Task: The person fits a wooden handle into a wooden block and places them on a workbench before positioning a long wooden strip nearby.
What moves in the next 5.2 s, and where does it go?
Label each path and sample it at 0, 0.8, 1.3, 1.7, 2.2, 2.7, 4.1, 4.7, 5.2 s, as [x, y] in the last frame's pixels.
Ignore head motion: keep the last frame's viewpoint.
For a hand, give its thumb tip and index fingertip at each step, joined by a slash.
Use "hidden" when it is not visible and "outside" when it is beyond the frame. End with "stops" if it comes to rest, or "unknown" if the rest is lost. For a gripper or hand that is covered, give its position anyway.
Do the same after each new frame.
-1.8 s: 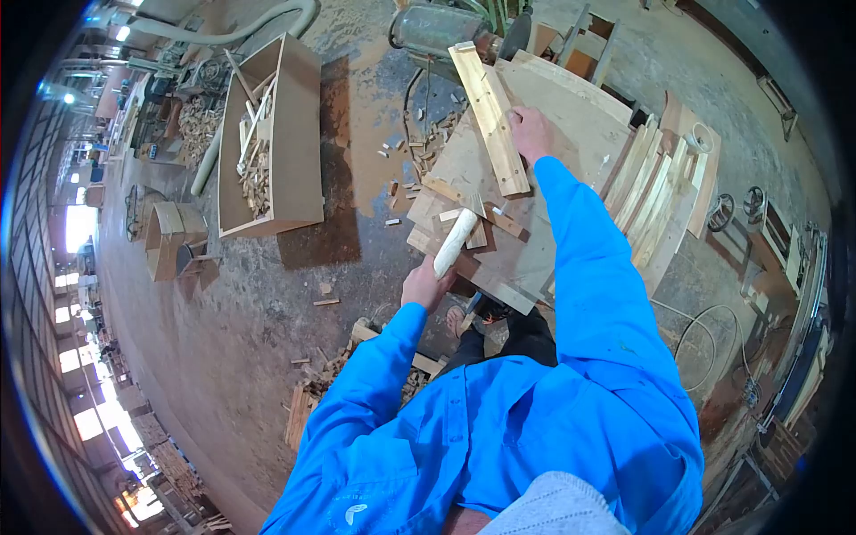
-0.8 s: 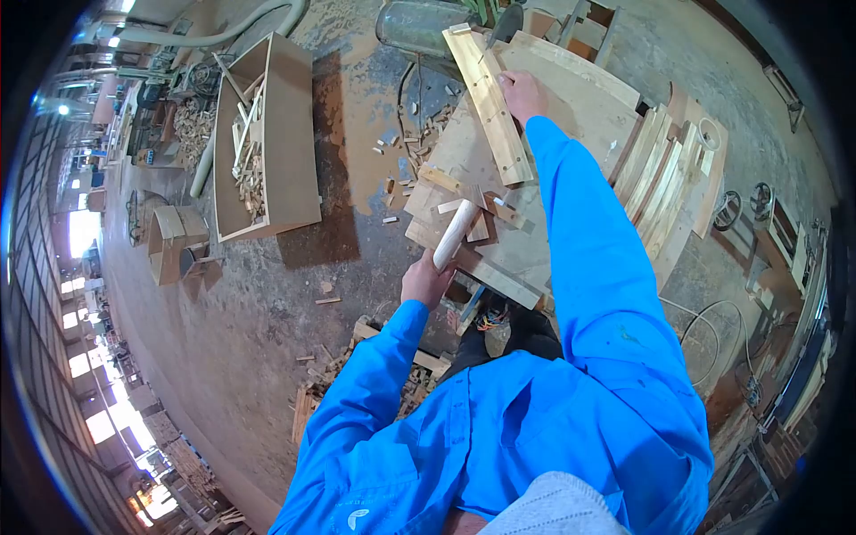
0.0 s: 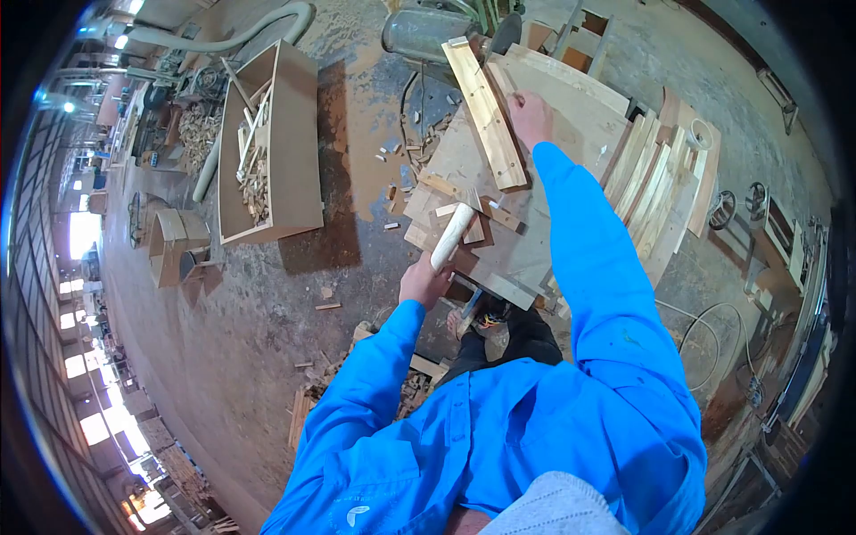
pale round wooden jig handle: [452, 235] [450, 238] [441, 227] [436, 225] [440, 228] [448, 247] [436, 287] stops
short wooden strip: [503, 80] [476, 60] [471, 56] [470, 61] [498, 107] [453, 262] [375, 366] hidden hidden
left hand: [452, 267]/[434, 262] [447, 262]/[430, 256] [439, 252]/[423, 248] [436, 254]/[418, 250] [433, 262]/[416, 256] [422, 284]/[412, 267] [376, 362]/[384, 369] [235, 318]/[243, 312] [407, 380]/[404, 383]
right hand: [508, 96]/[513, 96] [482, 70]/[485, 70] [474, 63]/[478, 63] [467, 70]/[472, 71] [501, 116]/[507, 109] [458, 277]/[462, 263] [464, 297]/[486, 257] [468, 297]/[487, 259] [473, 298]/[493, 259]

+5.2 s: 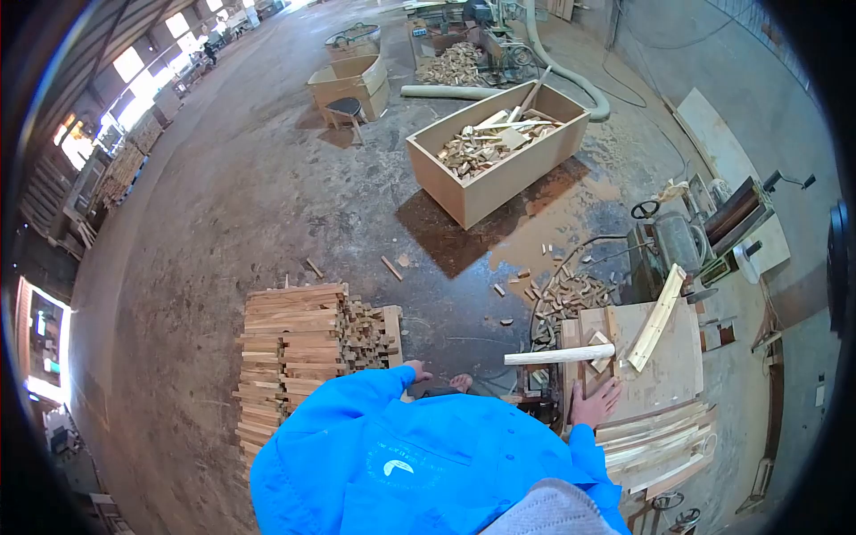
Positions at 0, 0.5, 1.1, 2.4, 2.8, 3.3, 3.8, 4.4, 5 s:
pale round wooden jig handle: [559, 356] [559, 356] [559, 356] [583, 352] [581, 353] [586, 353] [586, 353] [590, 351] [607, 348]
long wooden strip: hidden hidden [656, 446] [667, 375] [662, 351] [655, 353] [656, 340] [662, 336] [675, 336]
left hand: [436, 379]/[422, 377] [462, 371]/[452, 369] [444, 360]/[437, 357] [564, 366]/[552, 354] [563, 365]/[552, 351] [580, 365]/[567, 352] [582, 363]/[566, 353] [584, 361]/[570, 352] [603, 358]/[590, 346]
right hand: [580, 385]/[617, 377] [586, 389]/[615, 381] [615, 455]/[629, 464] [630, 429]/[634, 432] [635, 397]/[638, 401] [632, 390]/[634, 395] [651, 347]/[654, 349] [656, 346]/[658, 347] [671, 344]/[673, 344]

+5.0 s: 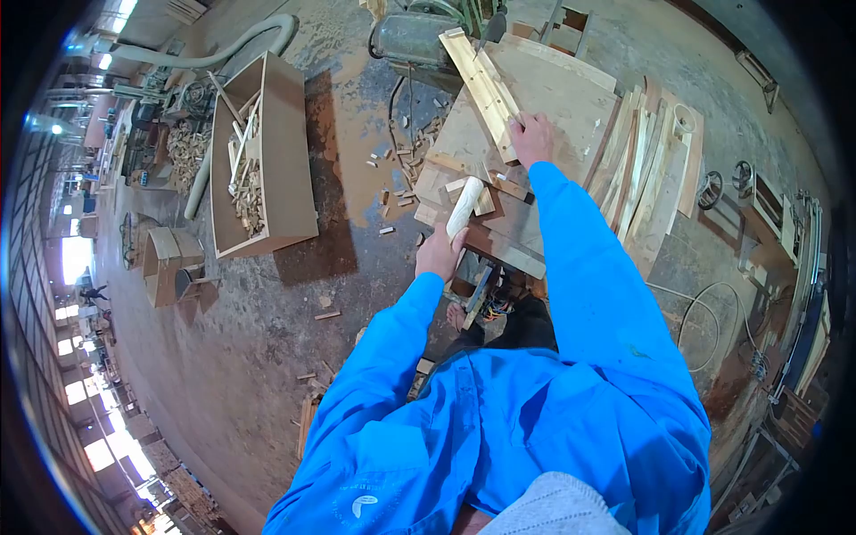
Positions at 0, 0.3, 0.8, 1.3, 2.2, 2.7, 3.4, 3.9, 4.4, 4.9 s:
long wooden strip: [510, 107] [520, 111] [505, 115] [496, 106] [516, 106] [505, 111] [497, 93] [502, 91] [508, 97] [494, 91]
left hand: [465, 231]/[446, 232] [462, 236]/[443, 227] [458, 244]/[440, 238] [456, 245]/[440, 249] [463, 233]/[444, 231] [459, 239]/[440, 239] [460, 238]/[441, 241] [463, 233]/[444, 234] [461, 235]/[444, 234] [459, 239]/[441, 241]
right hand: [515, 120]/[519, 115] [529, 122]/[534, 113] [508, 118]/[510, 116] [499, 108]/[500, 107] [525, 97]/[524, 96] [506, 108]/[507, 105] [496, 92]/[497, 90] [501, 86]/[501, 85] [514, 111]/[521, 103] [497, 95]/[497, 94]

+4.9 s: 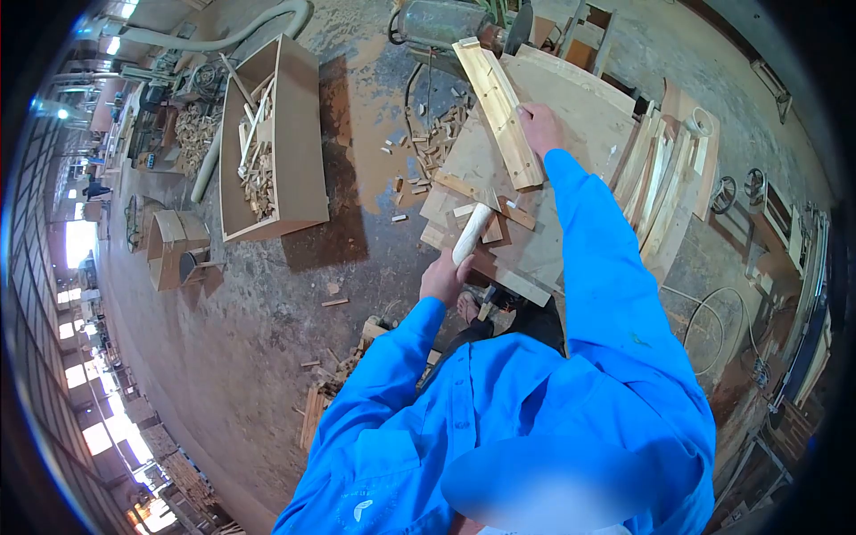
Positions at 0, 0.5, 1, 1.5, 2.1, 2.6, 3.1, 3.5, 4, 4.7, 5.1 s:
long wooden strip: [516, 104] [515, 95] [524, 105] [525, 109] [510, 96] [510, 86] [519, 98] [524, 99] [505, 88] [506, 76] [513, 85]
right hand: [519, 109]/[519, 107] [517, 102]/[517, 101] [528, 99]/[525, 97] [533, 132]/[537, 126] [512, 101]/[513, 98] [514, 96]/[515, 93] [526, 92]/[524, 91] [529, 116]/[538, 108] [513, 102]/[515, 99] [510, 86]/[510, 84] [518, 83]/[516, 83]

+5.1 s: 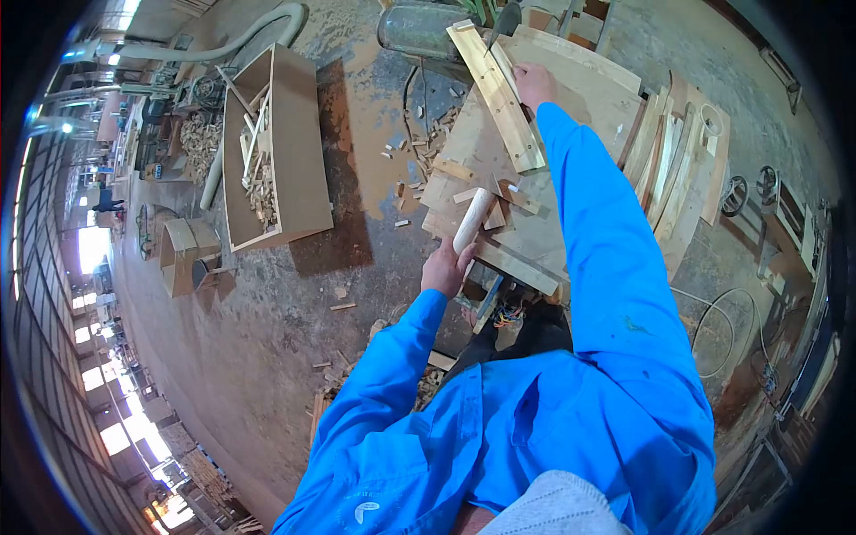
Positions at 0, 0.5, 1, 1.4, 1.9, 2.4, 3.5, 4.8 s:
pale round wooden jig handle: [472, 221] [470, 228] [470, 233] [471, 234] [471, 226] [471, 220] [442, 280] [442, 280]
long wooden strip: [507, 70] [509, 69] [491, 61] [488, 54] [491, 53] [496, 58] [354, 276] [215, 305]
left hand: [475, 245]/[455, 247] [470, 253]/[451, 250] [468, 254]/[449, 255] [471, 251]/[451, 254] [471, 248]/[453, 249] [474, 245]/[454, 243] [355, 282]/[368, 272] [212, 313]/[224, 308]
right hand: [512, 67]/[511, 68] [514, 86]/[522, 82] [501, 74]/[502, 76] [496, 65]/[498, 66] [498, 61]/[500, 61] [498, 66]/[501, 64] [372, 296]/[367, 276] [379, 342]/[382, 325]

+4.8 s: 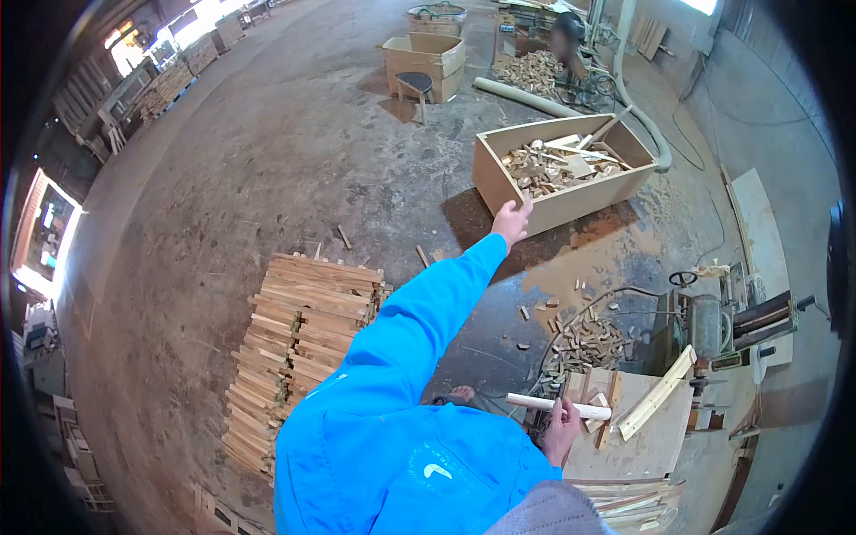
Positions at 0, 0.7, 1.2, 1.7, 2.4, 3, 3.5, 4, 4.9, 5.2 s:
pale round wooden jig handle: [558, 407] [558, 407] [574, 399] [574, 398] [576, 403] [580, 405] [595, 404] [611, 403] [600, 401] [591, 402]
long pale wooden strip: hidden hidden [634, 517] [632, 508] [651, 428] [655, 420] [666, 419] [679, 416] [675, 422] [671, 413]
left hand: [526, 200]/[514, 201] [524, 360]/[511, 353] [565, 419]/[557, 406] [566, 424]/[558, 408] [570, 424]/[562, 406] [587, 423]/[577, 406] [602, 423]/[593, 405] [621, 423]/[614, 404] [607, 423]/[609, 398] [598, 421]/[600, 398]
right hand: [559, 403]/[564, 398] [577, 427]/[582, 421] [611, 525]/[613, 528] [608, 513]/[611, 515] [642, 435]/[646, 436] [652, 423]/[655, 424] [663, 422]/[666, 423] [676, 421]/[677, 421] [673, 429]/[674, 428] [671, 418]/[670, 416]

